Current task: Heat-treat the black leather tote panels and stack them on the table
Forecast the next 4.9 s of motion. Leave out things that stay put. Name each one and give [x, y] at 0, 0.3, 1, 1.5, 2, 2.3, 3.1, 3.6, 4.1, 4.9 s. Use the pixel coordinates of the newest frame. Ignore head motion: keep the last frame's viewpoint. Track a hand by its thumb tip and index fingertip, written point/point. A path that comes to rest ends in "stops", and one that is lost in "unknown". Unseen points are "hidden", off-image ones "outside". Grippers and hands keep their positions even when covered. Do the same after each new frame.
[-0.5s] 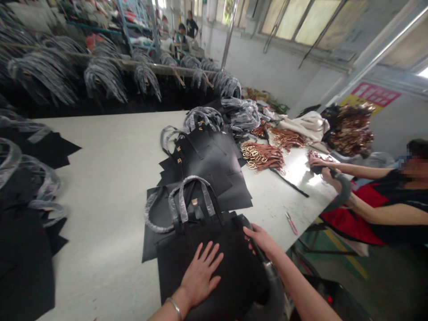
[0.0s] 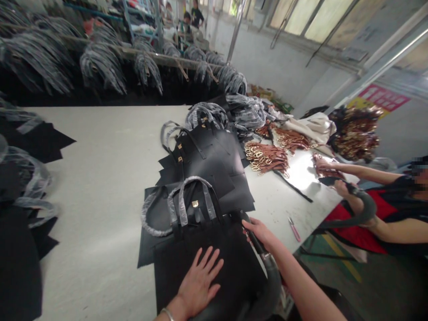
black leather tote panel with wrapped handle and gold clasp: [204, 272] [204, 272] [204, 272] [204, 272] [204, 272] [204, 272] [209, 283] [222, 288] [223, 299] [221, 285]
black handheld heat tool with hose: [253, 236] [260, 258] [243, 244] [241, 234] [252, 236] [246, 254] [231, 260] [290, 318] [221, 273] [209, 262]
left hand: [216, 287]/[225, 262] [215, 286]/[225, 261] [216, 285]/[224, 261] [216, 285]/[225, 261] [217, 285]/[225, 261] [218, 285]/[222, 264] [220, 282]/[222, 264] [228, 268]/[230, 252] [225, 306]/[224, 275] [243, 302]/[246, 279]
right hand: [242, 221]/[245, 227] [244, 243]/[244, 243] [232, 237]/[233, 238] [234, 223]/[234, 222] [239, 221]/[243, 226] [239, 252]/[236, 245] [228, 269]/[232, 246] outside/[287, 307] [216, 278]/[217, 257] [204, 267]/[208, 248]

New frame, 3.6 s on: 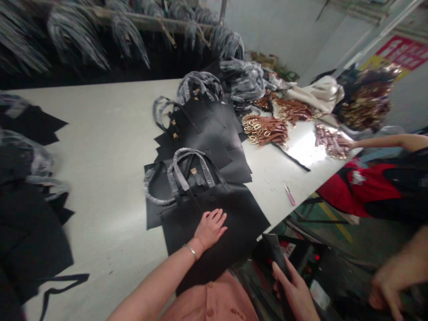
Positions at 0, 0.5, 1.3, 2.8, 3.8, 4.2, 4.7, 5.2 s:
black leather tote panel with wrapped handle and gold clasp: [214, 232] [219, 235] [222, 231] [214, 239] [215, 223] [218, 230] [242, 207] [222, 230]
black handheld heat tool with hose: [278, 259] [218, 229] [207, 222] [256, 220] [266, 192] [263, 215] [283, 226] [293, 238]
left hand: [225, 227]/[227, 215] [223, 254]/[222, 232] [239, 250]/[242, 234] [218, 231]/[223, 219] [213, 225]/[220, 214] [207, 211]/[205, 208] [206, 180]/[208, 200] [248, 196]/[249, 193]
right hand: [273, 261]/[276, 252] [213, 232]/[214, 218] [202, 226]/[206, 212] [249, 215]/[251, 208] [260, 180]/[261, 186] [258, 212]/[260, 208] [279, 226]/[283, 220] [292, 238]/[294, 229]

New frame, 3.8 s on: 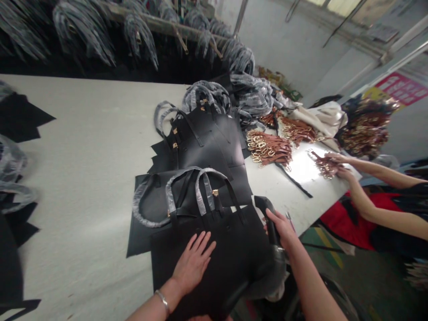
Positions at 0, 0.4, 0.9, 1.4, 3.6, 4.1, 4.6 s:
black leather tote panel with wrapped handle and gold clasp: [211, 263] [213, 271] [237, 273] [211, 274] [205, 256] [208, 261] [208, 266]
black handheld heat tool with hose: [271, 225] [266, 253] [288, 271] [299, 288] [231, 243] [246, 252] [232, 246]
left hand: [207, 256]/[217, 243] [202, 238]/[200, 233] [210, 230]/[209, 249] [252, 231]/[252, 226] [218, 253]/[225, 252] [219, 256]/[228, 251] unknown
right hand: [265, 209]/[265, 215] [261, 250]/[262, 241] [286, 274]/[287, 260] [299, 290]/[300, 273] [230, 251]/[229, 236] [242, 258]/[240, 238] [232, 261]/[233, 236]

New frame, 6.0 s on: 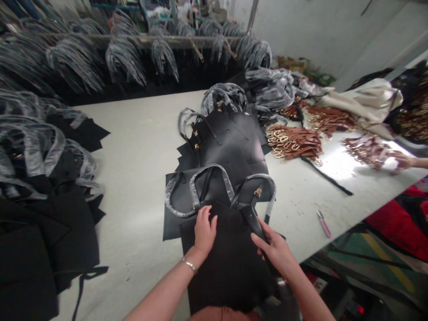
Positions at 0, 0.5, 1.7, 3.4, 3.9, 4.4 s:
black leather tote panel with wrapped handle and gold clasp: [231, 260] [231, 254] [234, 242] [246, 245] [250, 254] [219, 286]
black handheld heat tool with hose: [257, 230] [237, 220] [283, 225] [284, 231] [284, 243] [285, 256]
left hand: [215, 218]/[215, 209] [217, 212]/[218, 210] [257, 210]/[254, 204] [240, 208]/[239, 197] [237, 215]/[238, 214] [194, 221]/[195, 214]
right hand: [252, 232]/[255, 217] [235, 225]/[236, 208] [280, 225]/[284, 217] [284, 236]/[284, 227] unknown

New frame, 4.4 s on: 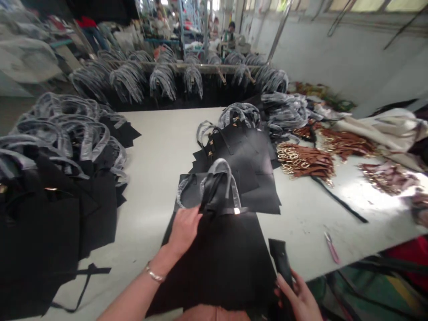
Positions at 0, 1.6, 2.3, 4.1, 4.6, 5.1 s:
black leather tote panel with wrapped handle and gold clasp: [217, 260] [160, 221] stops
black leather tote panel with wrapped handle and buckle: hidden [222, 249] [223, 254] [233, 258] [247, 264] [245, 260]
black handheld heat tool with hose: [283, 267] hidden [255, 244] [285, 242] [270, 254] [259, 244]
left hand: [200, 214]/[202, 209] [244, 227]/[241, 229] [226, 239]/[233, 230] [235, 253]/[245, 249] [248, 254]/[254, 253] [238, 260]/[246, 252]

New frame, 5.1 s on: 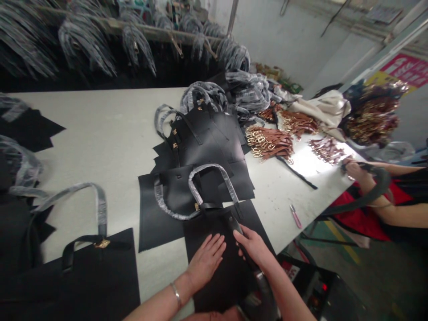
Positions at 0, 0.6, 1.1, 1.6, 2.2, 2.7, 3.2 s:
black leather tote panel with wrapped handle and buckle: [227, 254] [235, 255] [236, 251] [234, 252] [234, 252] [246, 252] [246, 251]
black handheld heat tool with hose: [239, 236] [237, 235] [229, 232] [246, 223] [263, 228] [235, 235] [207, 242]
left hand: [220, 256]/[228, 246] [229, 255]/[235, 244] [230, 254]/[234, 248] [229, 254]/[236, 243] [230, 254]/[237, 243] [235, 259]/[241, 246] [235, 258]/[241, 245]
right hand: [234, 232]/[232, 227] [235, 240]/[235, 229] [229, 236]/[229, 227] [243, 222]/[242, 215] [257, 222]/[255, 217] unknown

